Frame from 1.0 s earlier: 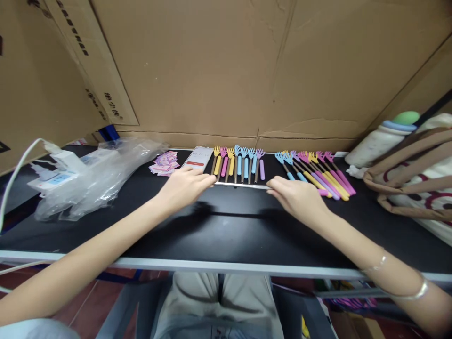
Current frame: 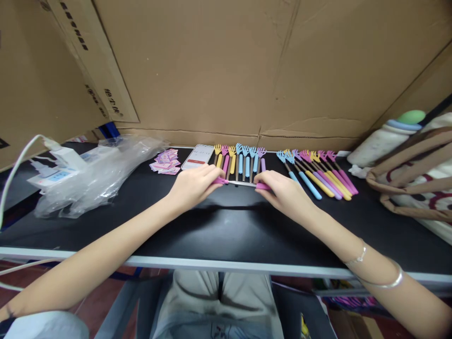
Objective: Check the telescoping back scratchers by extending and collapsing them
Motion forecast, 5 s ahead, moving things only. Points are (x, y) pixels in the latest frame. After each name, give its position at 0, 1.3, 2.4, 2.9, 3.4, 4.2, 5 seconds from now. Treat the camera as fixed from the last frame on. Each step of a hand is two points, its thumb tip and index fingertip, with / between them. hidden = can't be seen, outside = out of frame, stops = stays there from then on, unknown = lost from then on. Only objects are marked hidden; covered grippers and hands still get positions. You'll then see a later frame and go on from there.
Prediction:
pink telescoping back scratcher: (247, 185) (286, 176) (296, 173) stops
purple-clawed metal back scratcher shaft: (258, 165) (258, 165) (258, 165) (258, 165) (266, 169) (276, 165) (283, 159)
blue telescoping back scratcher: (292, 175) (292, 175) (303, 175) stops
left hand: (223, 182)/(220, 178) (216, 189)/(219, 192) (215, 193)/(218, 196) stops
right hand: (257, 187)/(256, 187) (279, 169)/(277, 164) (289, 166)/(288, 164) (270, 167)/(266, 163) (265, 172)/(265, 172) (281, 175)/(275, 171) (295, 159)/(288, 159)

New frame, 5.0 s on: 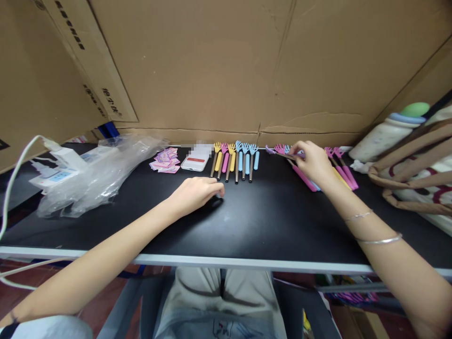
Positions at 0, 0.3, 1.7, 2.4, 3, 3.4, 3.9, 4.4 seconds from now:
purple-clawed metal back scratcher shaft: (284, 155) (286, 150) (231, 168) (222, 168) (225, 165) (226, 169) stops
purple handle sleeve: hidden (317, 146) (273, 157) (266, 156) (274, 166) (273, 170) (272, 173) (270, 174)
left hand: (216, 190)/(220, 195) (218, 189)/(220, 195) (219, 169)/(218, 165) (211, 169)/(211, 166) (210, 166)/(210, 164) (212, 168)/(212, 165) (214, 170)/(213, 167) (215, 170)/(216, 166)
right hand: (296, 156)/(288, 155) (310, 144)/(310, 142) (276, 154)/(279, 148) (274, 154)/(267, 154) (271, 166)/(268, 167) (270, 174)/(266, 172) (270, 177)/(266, 173) (271, 175)/(267, 180)

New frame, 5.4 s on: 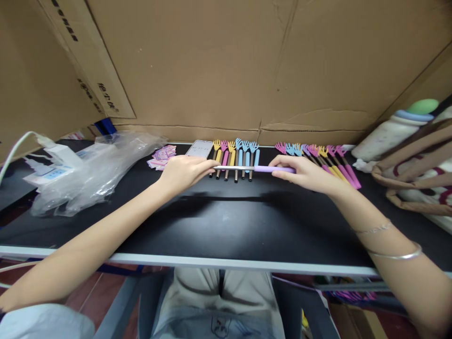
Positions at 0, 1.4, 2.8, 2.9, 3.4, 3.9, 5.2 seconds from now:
purple-clawed metal back scratcher shaft: (227, 168) (222, 167) (218, 165) (218, 165) (216, 163) stops
purple handle sleeve: (274, 169) (280, 168) (270, 171) (271, 171) (268, 168) (268, 166) (274, 158)
left hand: (215, 169)/(215, 166) (209, 167)/(206, 166) (204, 165)/(200, 163) (203, 164)/(198, 162) stops
right hand: (271, 174)/(270, 173) (277, 172)/(276, 173) (278, 168)/(282, 177) (280, 168)/(281, 172) (284, 171)/(285, 172) (283, 165)/(280, 168) (284, 166)/(284, 171)

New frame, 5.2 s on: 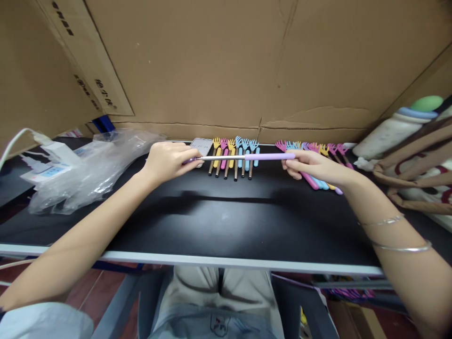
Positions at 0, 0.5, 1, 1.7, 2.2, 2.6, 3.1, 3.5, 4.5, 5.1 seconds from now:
purple-clawed metal back scratcher shaft: (215, 158) (216, 162) (219, 165) (215, 159) (216, 158) (216, 163) (217, 161) (217, 163) (220, 166) (221, 169)
purple handle sleeve: (274, 156) (263, 162) (267, 167) (266, 160) (261, 159) (259, 164) (259, 163) (259, 166) (268, 167) (261, 172)
left hand: (201, 159)/(194, 159) (203, 162)/(197, 161) (207, 165)/(201, 163) (203, 159)/(195, 160) (202, 159)/(195, 160) (204, 162)/(199, 162) (204, 161)/(197, 160) (205, 163)/(199, 161) (208, 166)/(200, 166) (209, 168)/(200, 168)
right hand: (284, 164)/(285, 170) (281, 163)/(282, 177) (281, 167)/(284, 174) (281, 154)/(283, 170) (278, 161)/(280, 164) (276, 161)/(279, 177) (278, 169)/(280, 163) (276, 170)/(280, 170) (285, 165)/(287, 173) (272, 166)/(282, 182)

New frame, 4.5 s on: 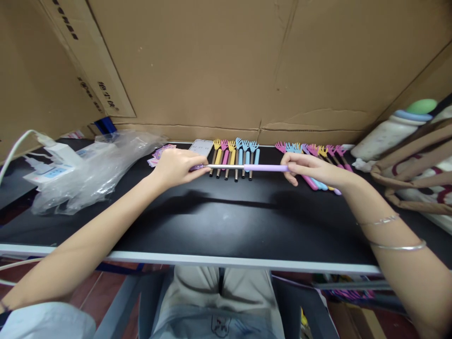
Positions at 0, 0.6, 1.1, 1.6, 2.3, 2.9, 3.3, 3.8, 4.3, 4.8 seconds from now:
purple-clawed metal back scratcher shaft: (221, 167) (222, 170) (221, 168) (222, 167) (222, 170) (226, 170) (225, 172) (227, 173) (227, 173) (228, 180)
purple handle sleeve: (268, 168) (261, 172) (257, 170) (259, 170) (264, 172) (260, 172) (260, 174) (264, 174) (260, 174) (256, 183)
left hand: (209, 167)/(201, 167) (210, 169)/(201, 169) (210, 168)/(202, 169) (211, 168)/(202, 168) (211, 170)/(202, 170) (215, 171)/(207, 170) (216, 173)/(206, 172) (217, 173)/(206, 171) (217, 174)/(203, 174) (220, 179)/(208, 178)
right hand: (285, 166)/(287, 173) (272, 167)/(281, 183) (273, 171)/(278, 179) (276, 168)/(279, 178) (279, 167)/(291, 184) (269, 171)/(274, 178) (269, 172)/(273, 181) (264, 176)/(267, 177) (262, 175)/(262, 177) (258, 179)/(263, 191)

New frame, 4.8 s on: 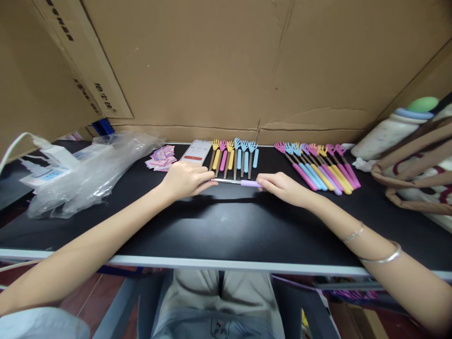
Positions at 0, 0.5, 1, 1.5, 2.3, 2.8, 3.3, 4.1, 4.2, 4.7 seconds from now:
purple handle sleeve: (255, 184) (258, 179) (260, 178) (256, 187) (256, 174) (256, 174) stops
right hand: (256, 180)/(261, 192) (254, 184)/(258, 182) (256, 182)/(260, 182) (252, 188)/(254, 196) (258, 175)/(264, 176) (258, 176)/(263, 177) (258, 177)/(263, 178) stops

